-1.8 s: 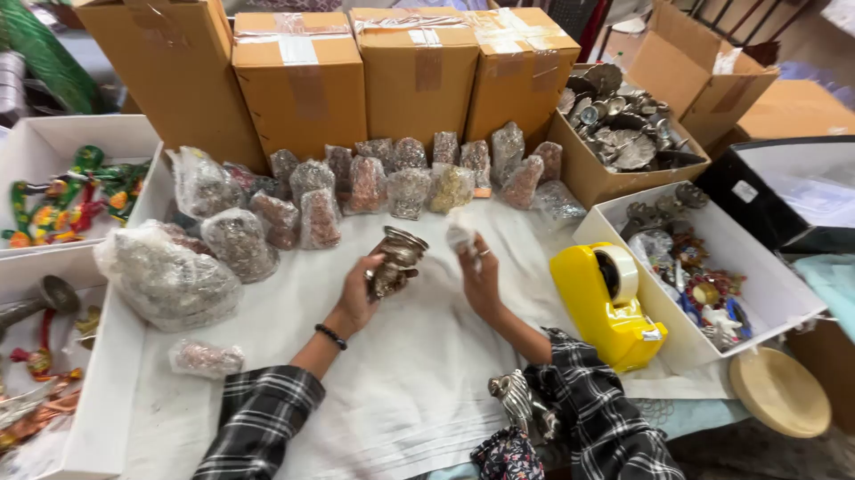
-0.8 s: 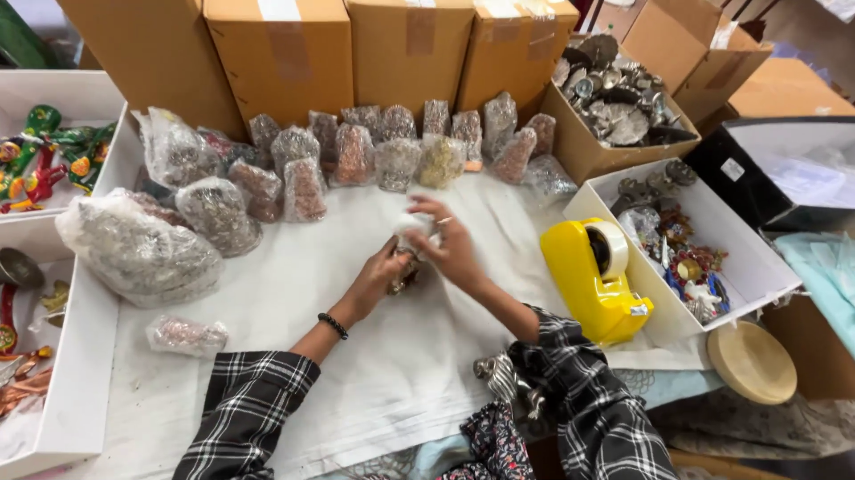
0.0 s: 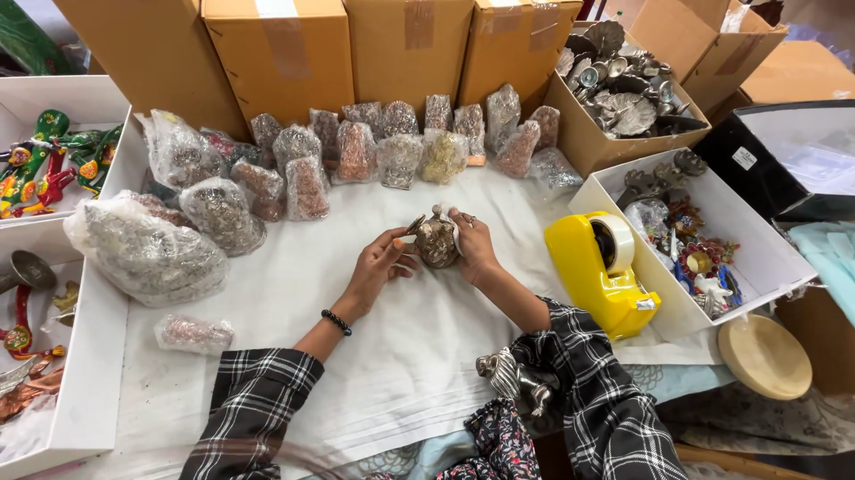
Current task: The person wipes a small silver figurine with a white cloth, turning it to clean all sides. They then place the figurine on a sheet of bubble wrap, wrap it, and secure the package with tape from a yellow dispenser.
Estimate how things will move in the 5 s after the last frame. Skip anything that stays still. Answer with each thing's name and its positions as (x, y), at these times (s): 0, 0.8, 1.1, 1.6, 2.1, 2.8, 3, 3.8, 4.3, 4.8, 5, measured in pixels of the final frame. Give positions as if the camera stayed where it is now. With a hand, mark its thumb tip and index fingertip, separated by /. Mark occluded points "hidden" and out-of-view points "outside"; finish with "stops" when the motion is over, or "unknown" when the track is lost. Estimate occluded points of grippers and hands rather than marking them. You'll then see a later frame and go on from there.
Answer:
small silver figurine: (434, 241) (414, 246) (411, 245) (417, 253) stops
small white cloth: (454, 231) (437, 246) (423, 210) (427, 228) (410, 245) (441, 250) (450, 251) (441, 235) stops
left hand: (398, 239)/(410, 232) (422, 261)/(412, 234) (403, 246)/(412, 237) (426, 262)/(416, 237) (419, 261)/(414, 243) (430, 269)/(416, 232) (432, 270)/(420, 233) (437, 284)/(425, 235) (434, 284)/(419, 227) (436, 276)/(418, 231) (434, 271)/(417, 233)
right hand: (455, 207)/(443, 213) (438, 221)/(430, 228) (436, 207)/(434, 205) (438, 248)/(426, 238) (420, 255)/(412, 243) (440, 259)/(433, 256) (442, 262)/(436, 258) (439, 248)/(430, 236) (446, 268)/(448, 267) (454, 226)/(444, 224) (446, 234)/(437, 229)

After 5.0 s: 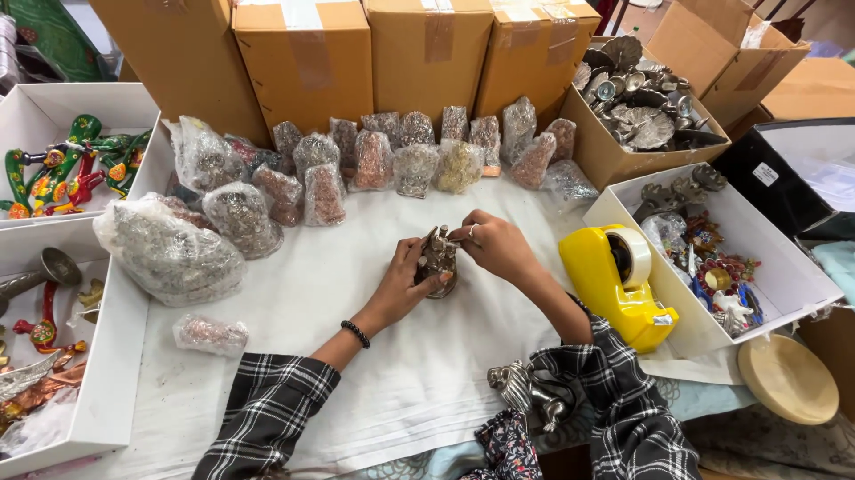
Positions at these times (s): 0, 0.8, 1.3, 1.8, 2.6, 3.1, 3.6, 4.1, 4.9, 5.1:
small silver figurine: (437, 260) (408, 238) (410, 230) (416, 244) (416, 246) (406, 242) (435, 228) (406, 245) (414, 248) (413, 241)
small white cloth: (458, 237) (442, 226) (417, 259) (424, 249) (414, 242) (455, 236) (454, 231) (421, 222) (404, 247) (405, 245)
left hand: (447, 278)/(432, 240) (386, 233)/(405, 230) (397, 238)/(405, 238) (413, 247)/(407, 243) (420, 252)/(419, 237) (379, 231)/(406, 227) (407, 241)/(412, 222) (389, 236)/(413, 233) (406, 251)/(423, 246) (399, 243)/(422, 242)
right hand: (461, 242)/(452, 237) (456, 238)/(450, 225) (425, 271)/(415, 267) (438, 255)/(428, 248) (440, 257)/(424, 242) (469, 217)/(457, 205) (437, 243)/(441, 223) (437, 250)/(438, 201) (405, 293)/(402, 235) (433, 265)/(409, 234)

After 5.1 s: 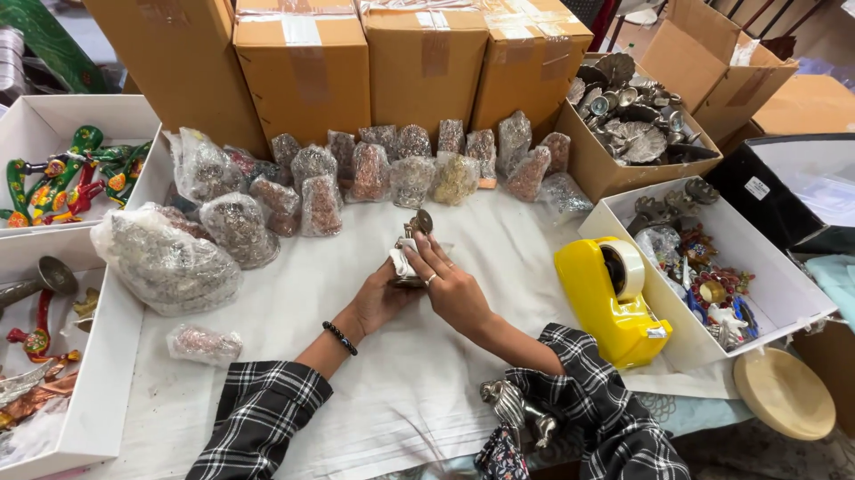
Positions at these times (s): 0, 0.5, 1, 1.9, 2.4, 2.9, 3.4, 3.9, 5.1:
small silver figurine: (412, 253) (406, 248) (418, 242) (406, 248) (401, 252) (385, 256) (406, 255) (384, 248) (399, 247)
small white cloth: (403, 257) (422, 254) (402, 281) (411, 288) (426, 283) (420, 256) (435, 271) (424, 260) (423, 254)
left hand: (398, 254)/(421, 254) (399, 256)/(419, 254) (396, 258)/(416, 247) (409, 256)/(413, 244) (414, 262)/(417, 252) (399, 254)/(408, 247) (419, 268)/(399, 243) (395, 251)/(402, 247) (409, 255)/(415, 249)
right hand: (431, 277)/(408, 246) (434, 264)/(428, 246) (434, 281)/(400, 270) (426, 286)/(431, 289) (429, 281)/(432, 270) (433, 267)/(430, 254) (430, 279)/(437, 278) (435, 264)/(441, 249) (424, 275)/(417, 271)

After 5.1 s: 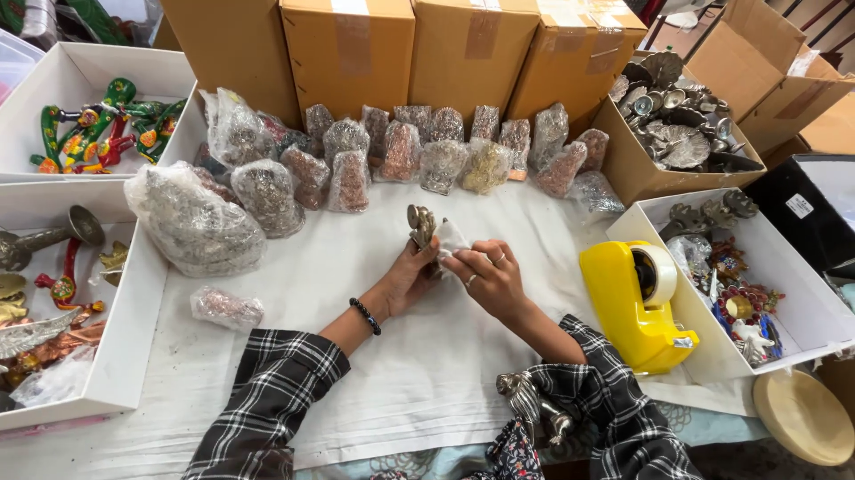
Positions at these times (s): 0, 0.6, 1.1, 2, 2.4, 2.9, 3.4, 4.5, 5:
small silver figurine: (425, 233) (429, 243) (449, 239) (435, 248) (437, 248) (433, 245) (437, 244) (441, 242) (434, 249)
small white cloth: (450, 243) (465, 265) (467, 252) (475, 266) (472, 268) (450, 259) (477, 263) (467, 267) (459, 272)
right hand: (450, 264)/(444, 259) (461, 257)/(465, 244) (475, 249)/(474, 234) (452, 269)/(465, 256) (450, 273)/(464, 259) (455, 271)/(453, 273) (458, 265)/(470, 256) (457, 266)/(464, 251) (453, 270)/(459, 255)

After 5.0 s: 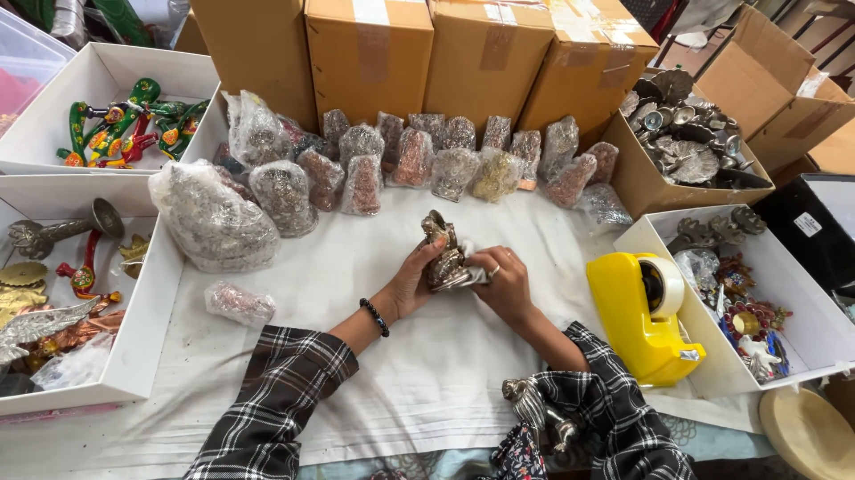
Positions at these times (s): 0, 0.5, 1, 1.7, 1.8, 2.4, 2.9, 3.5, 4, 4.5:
small white cloth: (469, 277) (480, 258) (487, 264) (462, 254) (459, 258) (455, 290) (457, 281) (461, 281) (444, 280) (453, 279)
left hand: (442, 241)/(454, 243) (453, 250)/(463, 237) (431, 234)/(446, 235) (427, 231)/(446, 232) (436, 234)/(457, 236) (416, 223)/(446, 235) (423, 227)/(445, 237) (430, 229)/(452, 239) (424, 233)/(446, 238) (423, 232)/(447, 241)
right hand: (462, 276)/(470, 261) (479, 273)/(478, 264) (477, 268)/(483, 252) (469, 271)/(461, 247) (473, 271)/(459, 254) (459, 281)/(459, 238) (476, 280)/(450, 248) (467, 275)/(461, 252) (459, 279)/(469, 225) (457, 278)/(453, 249)

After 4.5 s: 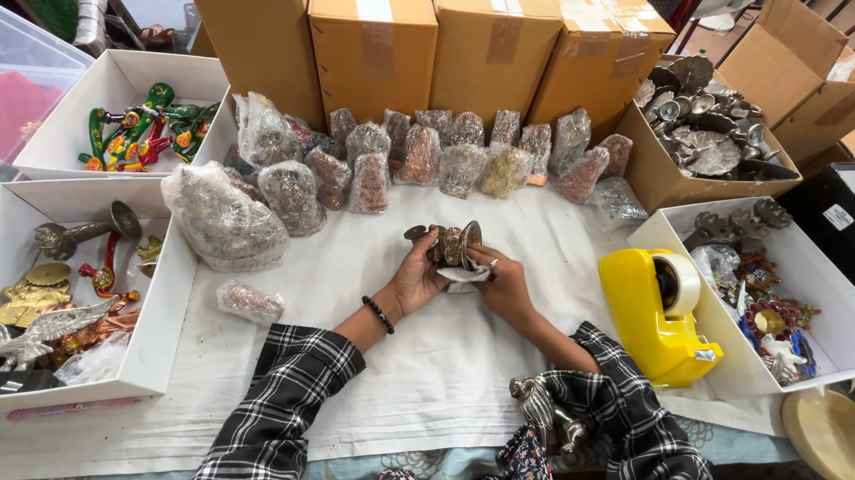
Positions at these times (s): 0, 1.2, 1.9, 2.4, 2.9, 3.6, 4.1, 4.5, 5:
small silver figurine: (449, 244) (455, 248) (466, 261) (476, 263) (472, 267) (433, 241) (444, 254) (438, 249) (454, 259)
small white cloth: (464, 276) (501, 243) (519, 243) (507, 243) (501, 250) (463, 259) (496, 252) (522, 246) hidden
left hand: (433, 229)/(457, 238) (432, 233)/(460, 237) (453, 241)/(475, 250) (491, 284)/(475, 240) (480, 292)/(468, 232) (425, 224)/(458, 233) (457, 268)/(467, 265) (442, 247)/(452, 240) (477, 287)/(457, 223)
right hand: (468, 275)/(464, 246) (502, 255)/(497, 229) (522, 235)/(513, 231) (498, 248)/(486, 247) (490, 248)/(485, 243) (481, 280)/(451, 269) (469, 284)/(457, 281) (520, 228)/(517, 217) (463, 288)/(465, 237)

